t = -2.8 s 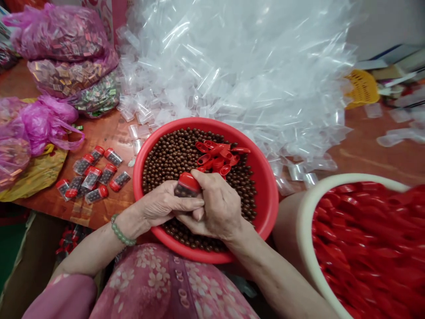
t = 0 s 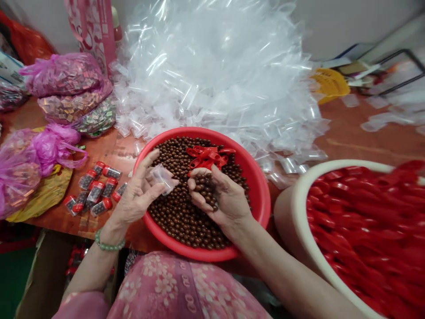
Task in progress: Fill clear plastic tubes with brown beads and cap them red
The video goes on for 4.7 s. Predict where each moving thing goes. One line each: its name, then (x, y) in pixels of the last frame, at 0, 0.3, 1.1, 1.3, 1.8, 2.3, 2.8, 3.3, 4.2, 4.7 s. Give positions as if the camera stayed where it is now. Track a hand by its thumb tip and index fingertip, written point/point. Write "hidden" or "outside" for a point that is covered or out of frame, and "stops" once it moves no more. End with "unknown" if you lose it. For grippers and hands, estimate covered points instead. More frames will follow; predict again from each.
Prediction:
clear plastic tube: (163, 179) (186, 189) (187, 196) (186, 196) (188, 195) (190, 200) (181, 204) (179, 198) (178, 188) (175, 185)
handful of brown beads: (206, 190) (210, 181) (201, 182) (200, 182) hidden hidden hidden hidden hidden hidden
red plastic cap: hidden hidden hidden hidden hidden hidden hidden hidden (215, 177) (205, 171)
left hand: (166, 184)/(161, 157) (197, 195)/(187, 181) (189, 203)/(194, 189) (188, 203)/(192, 191) (197, 202)/(204, 193) (201, 213)/(206, 207) (204, 218)/(195, 212) (198, 208)/(195, 202) (188, 193)/(188, 186) (186, 189)/(185, 184)
right hand: (211, 166)/(194, 175) (225, 152)/(208, 165) (222, 157)/(207, 168) (224, 157)/(208, 169) (209, 182)/(199, 179) (194, 208)/(192, 195) (185, 210)/(194, 206) (197, 215)/(196, 193) (220, 178)/(216, 178) (199, 172)/(195, 175)

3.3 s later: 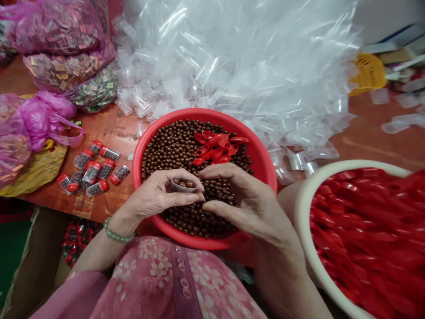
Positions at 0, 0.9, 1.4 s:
clear plastic tube: (183, 185) (181, 174) (178, 171)
red plastic cap: hidden (222, 166) (214, 158)
left hand: (204, 198)/(200, 190) (193, 180)/(192, 174) (191, 176)/(189, 171)
right hand: (201, 205)/(203, 181) (228, 167)/(223, 167) (206, 159)/(201, 162)

